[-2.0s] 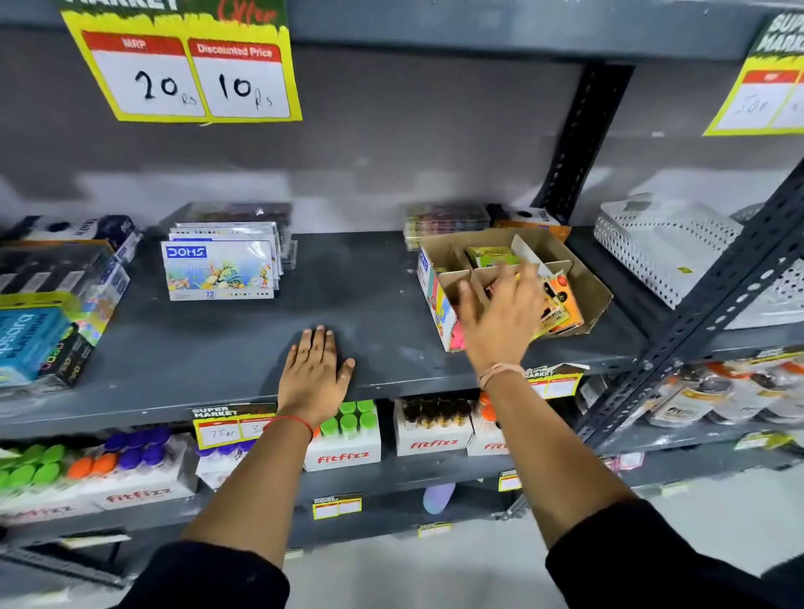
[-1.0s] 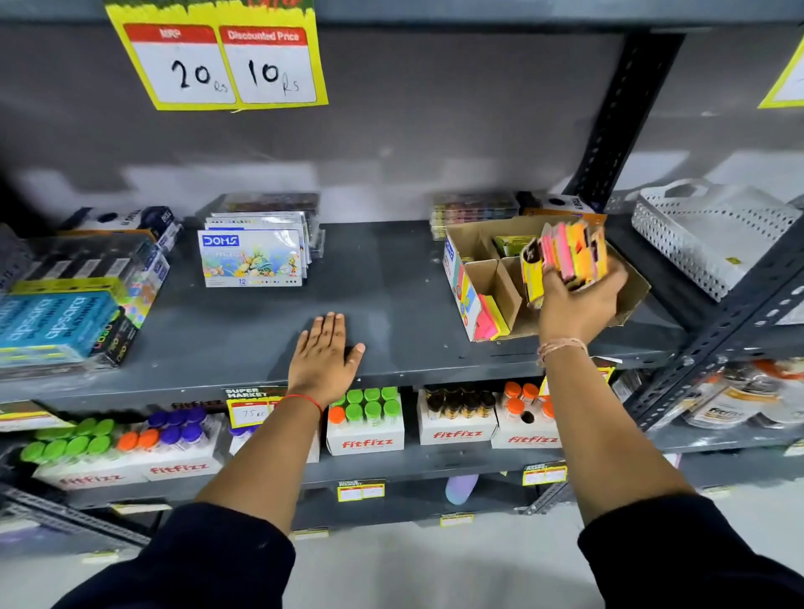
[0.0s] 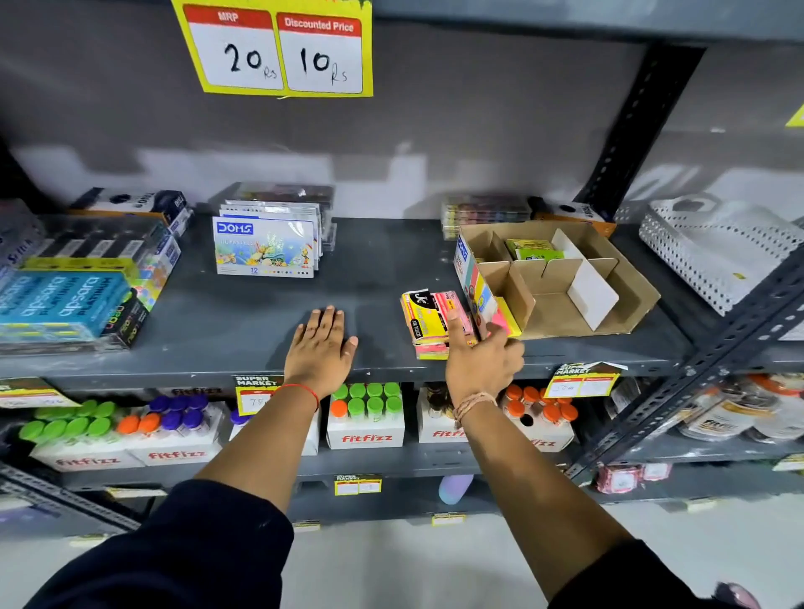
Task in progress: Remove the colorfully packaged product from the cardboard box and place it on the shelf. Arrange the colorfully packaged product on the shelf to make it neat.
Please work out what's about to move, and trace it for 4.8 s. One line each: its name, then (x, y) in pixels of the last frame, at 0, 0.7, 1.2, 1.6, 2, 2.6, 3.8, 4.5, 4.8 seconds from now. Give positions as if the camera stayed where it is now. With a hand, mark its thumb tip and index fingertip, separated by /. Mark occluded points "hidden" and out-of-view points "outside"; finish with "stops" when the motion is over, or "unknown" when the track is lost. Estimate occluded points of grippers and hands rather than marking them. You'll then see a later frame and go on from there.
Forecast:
pink sticky-note pack: (435, 315) (425, 302) (390, 254) (362, 291) stops
yellow sticky-note pack: hidden (432, 321) (432, 321) (432, 321) (432, 321) (390, 297) (363, 335) stops
orange sticky-note pack: hidden hidden hidden hidden hidden (440, 331) (415, 273) stops
left hand: (350, 334)/(337, 306) (351, 334)/(338, 305) (340, 328)/(324, 300) (339, 327)/(323, 298) (338, 326)/(323, 297) (335, 326)/(328, 295) (319, 326)/(310, 300) stops
right hand: (454, 315)/(486, 330) (438, 305)/(427, 291) (396, 258)/(402, 257) (379, 304)/(363, 291) (391, 288)/(379, 258) (385, 320)/(376, 272) (423, 303)/(415, 262) (413, 304)/(409, 273) (433, 350)/(419, 302)

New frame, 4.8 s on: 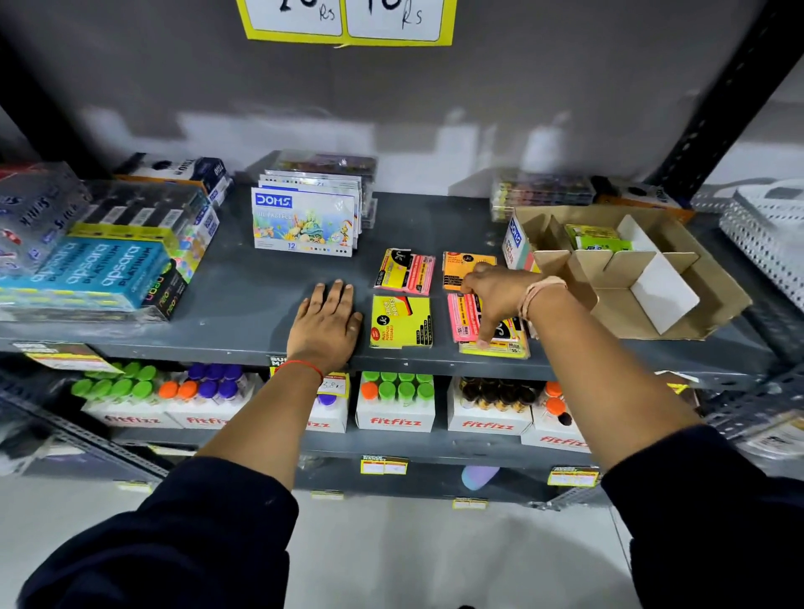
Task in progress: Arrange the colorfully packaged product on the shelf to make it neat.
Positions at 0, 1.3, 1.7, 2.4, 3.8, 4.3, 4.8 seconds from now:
pink sticky-note pack: (479, 318) (405, 269) stops
yellow sticky-note pack: hidden (484, 328) (484, 328) (476, 309) (401, 321) stops
orange sticky-note pack: hidden hidden hidden (492, 335) (484, 331) (474, 265) (471, 267)
right hand: (477, 344)/(464, 289) (423, 255)/(419, 258) (448, 278)/(440, 249) (479, 317)/(482, 320) (482, 356)/(473, 314) (482, 286)/(468, 255) (417, 291)/(432, 251)

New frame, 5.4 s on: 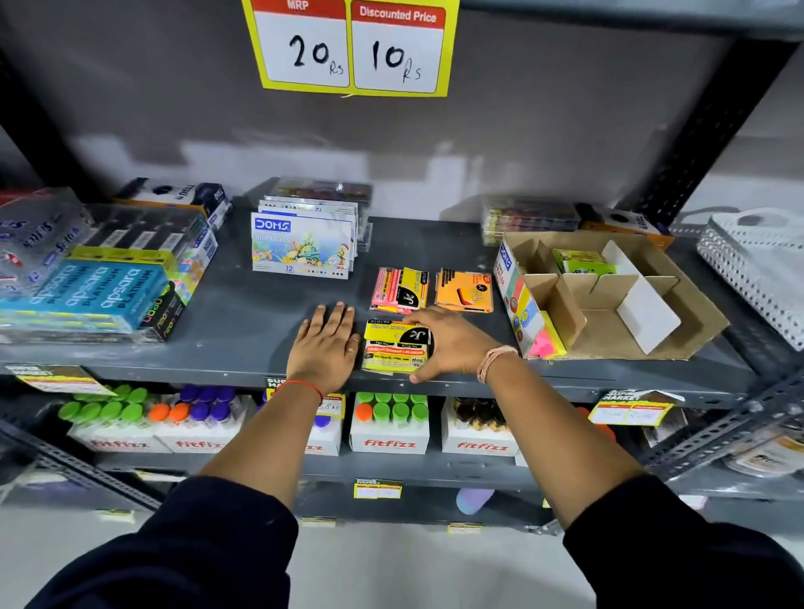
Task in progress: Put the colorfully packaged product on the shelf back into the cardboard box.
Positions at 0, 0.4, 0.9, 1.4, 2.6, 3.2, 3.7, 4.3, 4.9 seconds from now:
yellow sticky-note pack: (397, 347) (409, 342) (564, 261) (602, 321) (600, 333) (600, 333) (600, 333) hidden hidden
orange sticky-note pack: (464, 290) (464, 290) (464, 290) (464, 290) (459, 293) (452, 279) (604, 297) (603, 328) (602, 333)
left hand: (353, 333)/(349, 302) (362, 342)/(351, 312) (425, 355)/(409, 324) (427, 358)/(416, 323) (413, 354)/(399, 319) (410, 354)/(397, 317) (410, 352)/(398, 320) stops
right hand: (409, 378)/(403, 315) (414, 376)/(418, 318) (539, 288)/(573, 264) (570, 338)/(602, 326) (474, 316)/(460, 271) (452, 307)/(472, 249) (578, 301)/(630, 296) (582, 316)/(596, 313) (428, 308)/(432, 245)

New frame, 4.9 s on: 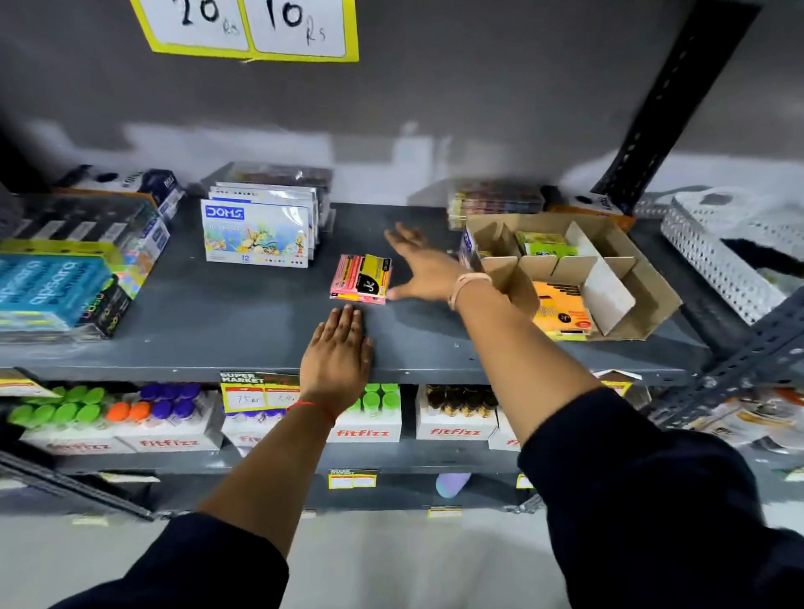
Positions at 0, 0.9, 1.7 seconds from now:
pink sticky-note pack: (361, 279) (383, 277) (573, 299)
right hand: (386, 294)/(389, 230) (385, 303)/(390, 278) (543, 310)/(561, 301)

